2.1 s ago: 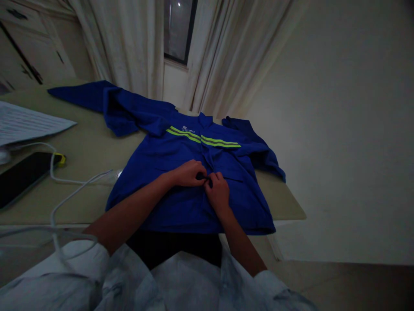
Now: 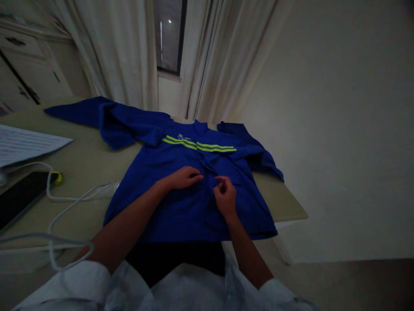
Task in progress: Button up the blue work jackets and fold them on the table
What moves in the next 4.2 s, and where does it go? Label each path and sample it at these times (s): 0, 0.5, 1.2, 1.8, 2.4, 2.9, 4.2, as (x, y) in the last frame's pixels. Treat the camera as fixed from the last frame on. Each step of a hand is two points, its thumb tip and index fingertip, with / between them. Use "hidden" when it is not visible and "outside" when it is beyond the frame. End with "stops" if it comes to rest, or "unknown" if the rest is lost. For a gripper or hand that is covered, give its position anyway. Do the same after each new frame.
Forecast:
blue work jacket with yellow reflective stripes: (203, 169) (198, 174) (198, 173) (199, 174) (198, 175) (197, 176) (197, 179)
left hand: (201, 179)/(200, 181) (189, 176)/(192, 167) (198, 159)/(199, 157) stops
right hand: (216, 188)/(214, 181) (200, 166)/(199, 162) (203, 157)/(203, 155) stops

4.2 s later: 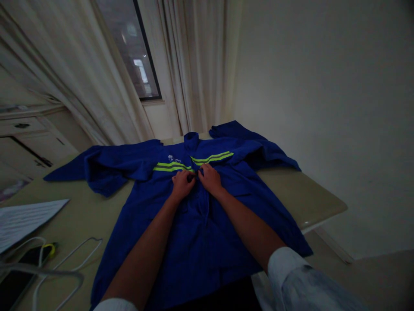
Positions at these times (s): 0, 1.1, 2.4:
left hand: (194, 178)/(194, 176) (180, 159)/(177, 155) (199, 163)/(202, 156)
right hand: (199, 171)/(199, 170) (178, 195)/(182, 176) (179, 190)/(184, 182)

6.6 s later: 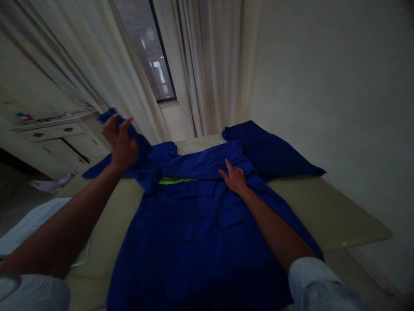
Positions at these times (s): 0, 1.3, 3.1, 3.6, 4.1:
blue work jacket with yellow reflective stripes: (208, 207) (214, 208) (204, 204) (203, 207) (195, 188)
right hand: (220, 170)/(225, 160) (236, 157)/(235, 153) (231, 152)/(238, 148) (233, 163)/(236, 156) (223, 163)/(224, 152)

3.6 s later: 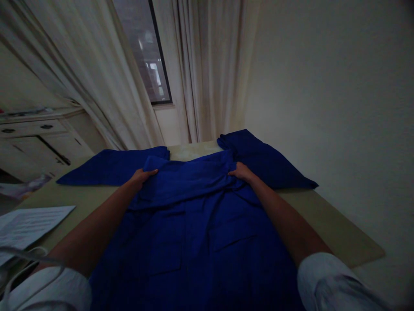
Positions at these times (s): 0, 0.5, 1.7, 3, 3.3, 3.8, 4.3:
blue work jacket with yellow reflective stripes: (195, 220) (187, 201) (187, 222) (192, 220) stops
left hand: (160, 170)/(153, 171) (169, 187)/(166, 171) outside/(200, 302) (194, 246)/(197, 242) (197, 254)/(198, 246) (196, 251)/(197, 246) (194, 245)/(195, 242)
right hand: (228, 173)/(232, 166) (218, 174)/(220, 162) (244, 244)/(254, 261) (201, 241)/(201, 229) (200, 243)/(201, 232) (201, 241)/(203, 233) (200, 238)/(198, 237)

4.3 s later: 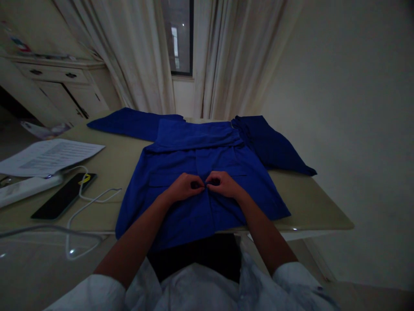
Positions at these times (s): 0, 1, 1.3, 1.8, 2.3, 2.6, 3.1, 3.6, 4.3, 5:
left hand: (202, 190)/(203, 189) (204, 187)/(203, 187) (204, 187)/(204, 186) (203, 185)/(203, 184) (202, 184)/(205, 183) (205, 183)/(203, 182) (205, 182)/(199, 179) stops

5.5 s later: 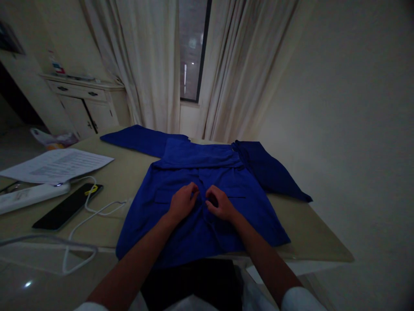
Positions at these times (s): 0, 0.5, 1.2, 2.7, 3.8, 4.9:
left hand: (197, 194)/(198, 193) (194, 193)/(198, 189) (201, 188)/(202, 190) (201, 186)/(203, 187) stops
right hand: (205, 201)/(205, 198) (207, 187)/(202, 182) (206, 186)/(205, 186) stops

